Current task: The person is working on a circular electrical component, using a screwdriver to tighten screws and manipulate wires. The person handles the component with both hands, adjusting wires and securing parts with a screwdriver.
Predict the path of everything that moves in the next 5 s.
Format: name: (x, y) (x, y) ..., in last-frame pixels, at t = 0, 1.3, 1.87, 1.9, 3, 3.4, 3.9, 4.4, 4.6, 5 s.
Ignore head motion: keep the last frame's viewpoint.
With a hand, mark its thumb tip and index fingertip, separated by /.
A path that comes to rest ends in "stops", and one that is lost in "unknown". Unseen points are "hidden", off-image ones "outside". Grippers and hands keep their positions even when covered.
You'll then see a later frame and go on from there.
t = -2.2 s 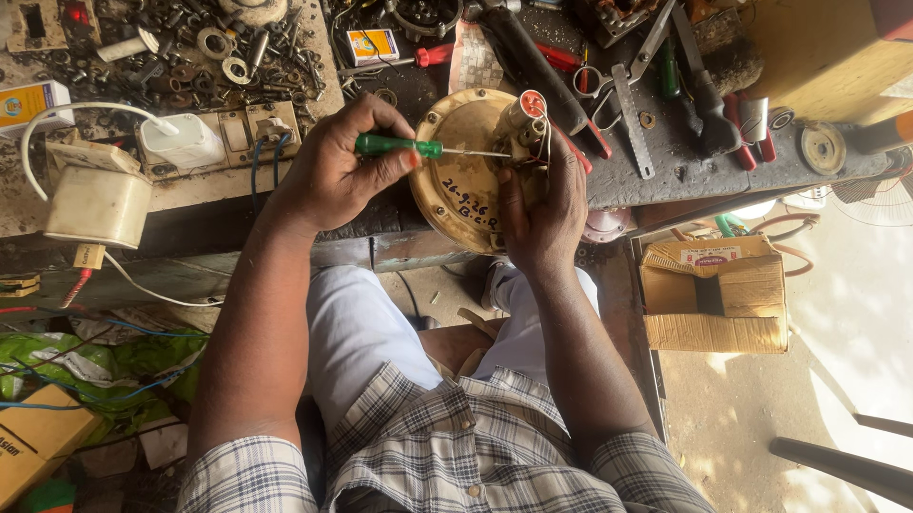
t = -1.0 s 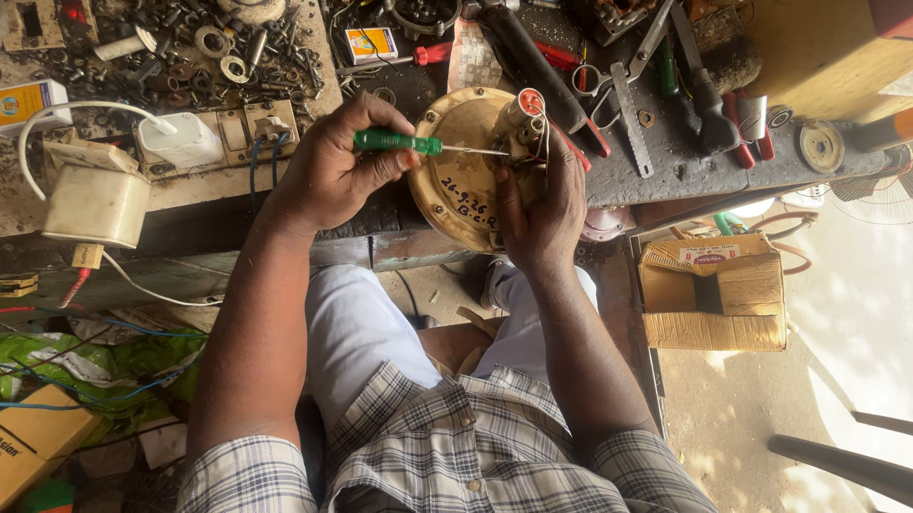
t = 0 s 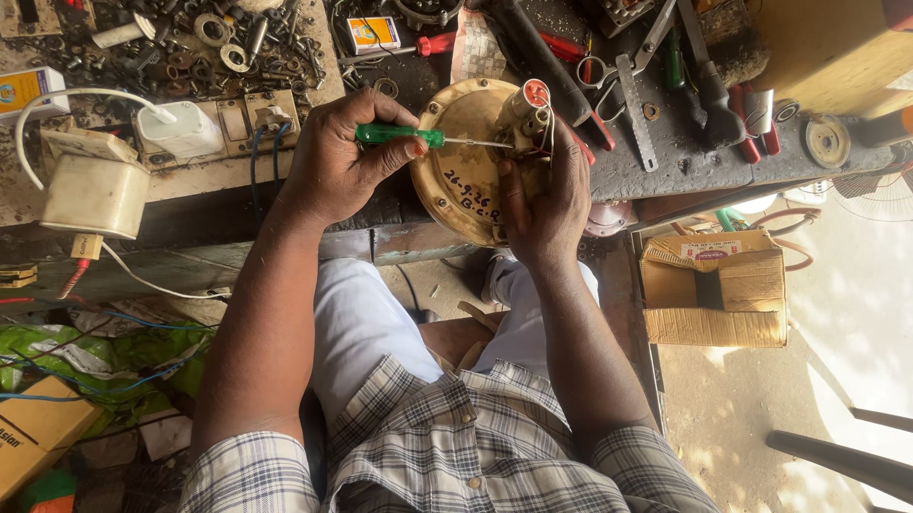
green-handled screwdriver: (428, 138) (396, 147) (552, 254) (561, 245) (524, 228) (518, 221) stops
left hand: (424, 147)/(410, 133) (395, 147)/(353, 115) (534, 268)/(524, 199) (529, 256)/(514, 184) (510, 167)/(473, 75) (509, 155)/(468, 72) stops
right hand: (512, 164)/(552, 112) (526, 201)/(617, 155) (549, 253)/(565, 232) (559, 248)/(576, 229) (516, 249)/(531, 237) (509, 248)/(521, 236) (508, 245)/(521, 234) (507, 247)/(514, 238) (502, 253)/(506, 240) (512, 240)/(532, 216)

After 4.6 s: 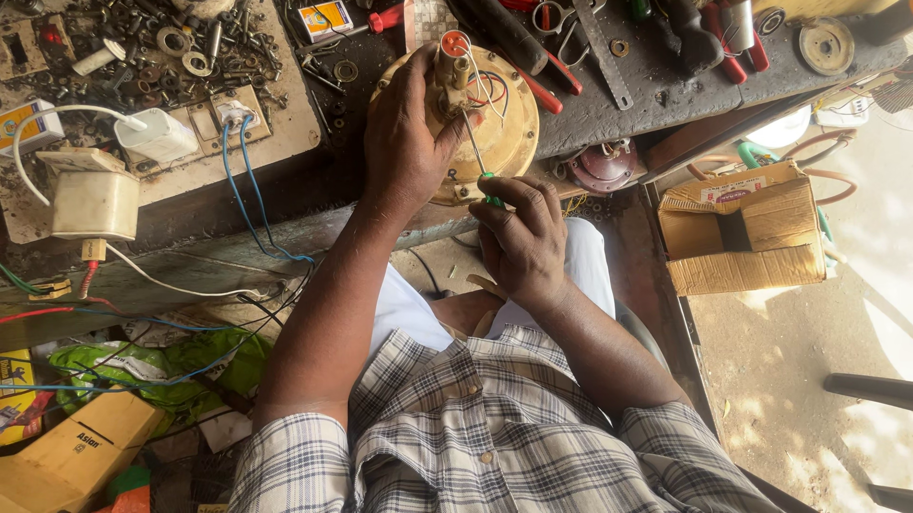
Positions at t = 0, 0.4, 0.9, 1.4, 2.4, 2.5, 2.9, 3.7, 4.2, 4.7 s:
green-handled screwdriver: (486, 177) (492, 178) (509, 210) (596, 202) (527, 119) (527, 115) (522, 107) (516, 146) (490, 147) (500, 146)
left hand: (480, 117)/(427, 45) (478, 118)/(428, 44) (475, 116)/(428, 45) (464, 120)/(430, 46) (460, 121)/(423, 49) (459, 119)/(423, 49) (456, 122)/(424, 53) (485, 144)/(466, 143) (471, 139)/(463, 125) (466, 138)/(459, 126)
right hand: (481, 214)/(478, 198) (489, 199)/(502, 171) (510, 227)/(524, 201) (609, 218)/(642, 203) (492, 116)/(513, 102) (492, 113)/(511, 102) (494, 98)/(508, 94) (496, 132)/(495, 115) (489, 124)/(459, 109) (497, 129)/(479, 123)

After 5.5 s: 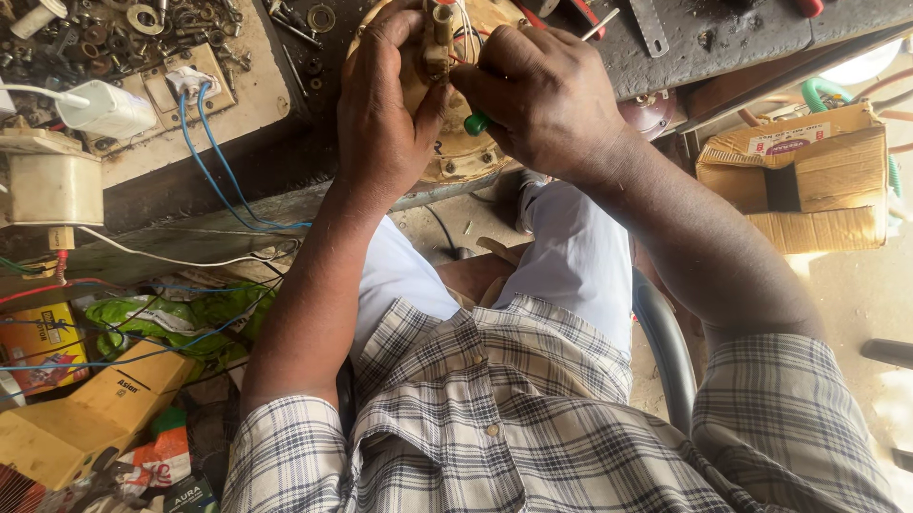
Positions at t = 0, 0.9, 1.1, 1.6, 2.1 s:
green-handled screwdriver: (481, 121) (463, 107) (459, 108) (457, 115) (465, 110)
right hand: (482, 100)/(465, 77) (470, 95)/(466, 65) (465, 95)/(465, 65) (461, 99)/(454, 61) (471, 103)/(455, 58)

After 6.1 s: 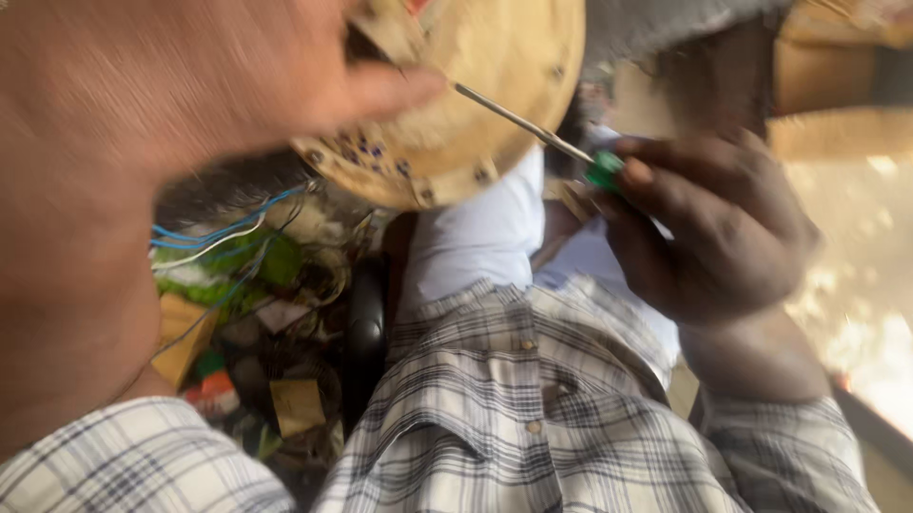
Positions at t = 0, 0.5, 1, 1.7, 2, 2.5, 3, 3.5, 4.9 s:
green-handled screwdriver: (596, 167) (564, 178) (548, 153) (633, 75) (551, 9) outside outside (475, 20) (491, 2)
right hand: (609, 190)/(635, 165) (584, 200)/(600, 170) (562, 175)/(583, 164) (626, 107)/(643, 15) (490, 52)/outside (434, 38)/outside (434, 61)/outside (433, 66)/outside (441, 67)/outside

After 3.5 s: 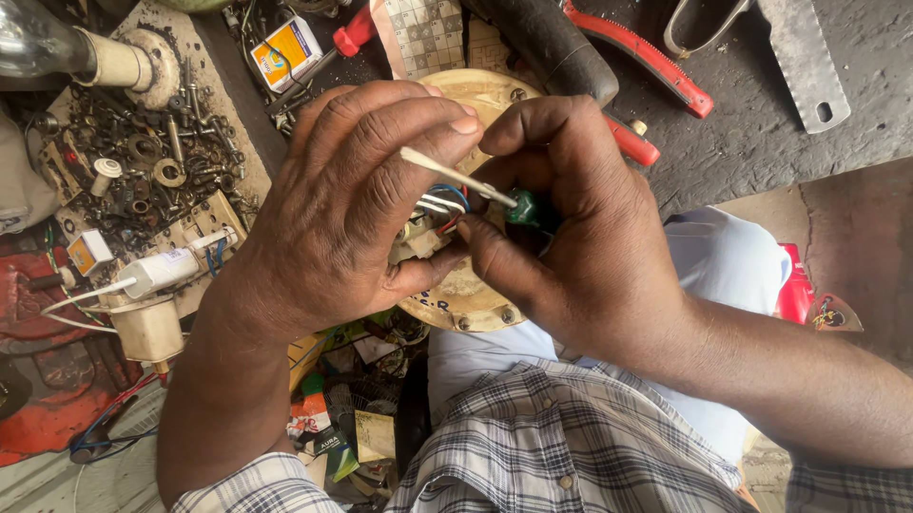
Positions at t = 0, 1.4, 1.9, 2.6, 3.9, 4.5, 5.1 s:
green-handled screwdriver: (508, 202) (523, 187) (563, 165) (566, 184) (503, 190) stops
left hand: (468, 276)/(467, 133) (482, 258)/(479, 129) (510, 239)/(503, 123) (505, 229)/(505, 143) (475, 268)/(457, 174) (477, 273)/(460, 175) (470, 257)/(458, 178)
right hand: (474, 231)/(512, 155) (483, 228)/(521, 169) (509, 215)/(534, 171) (506, 217)/(538, 173) (461, 214)/(491, 139) (455, 216)/(474, 157) (470, 219)/(511, 155)

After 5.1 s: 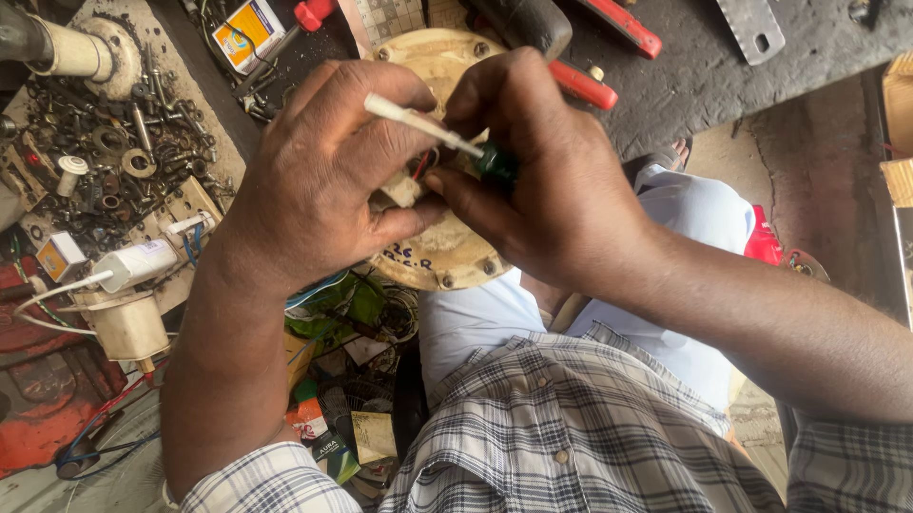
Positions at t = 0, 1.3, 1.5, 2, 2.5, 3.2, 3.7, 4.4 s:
green-handled screwdriver: (479, 152) (494, 213) (492, 212) (493, 217) (490, 217) (529, 216) (537, 214) (535, 224)
round cream fan motor with wires: (435, 162) (442, 157) (443, 156) (444, 157) (446, 158) (449, 144) stops
left hand: (449, 220)/(430, 135) (445, 168)/(425, 119) (444, 165)/(426, 113) (448, 164)/(428, 108) (452, 159)/(431, 100) (462, 143)/(442, 75) (479, 144)/(461, 62) (476, 136)/(451, 72)
right hand: (445, 180)/(479, 111) (520, 256)/(505, 217) (523, 259)/(506, 217) (515, 264)/(504, 219) (515, 266)/(500, 222) (518, 241)/(540, 211) (522, 226)/(548, 216) (520, 233)/(544, 211)

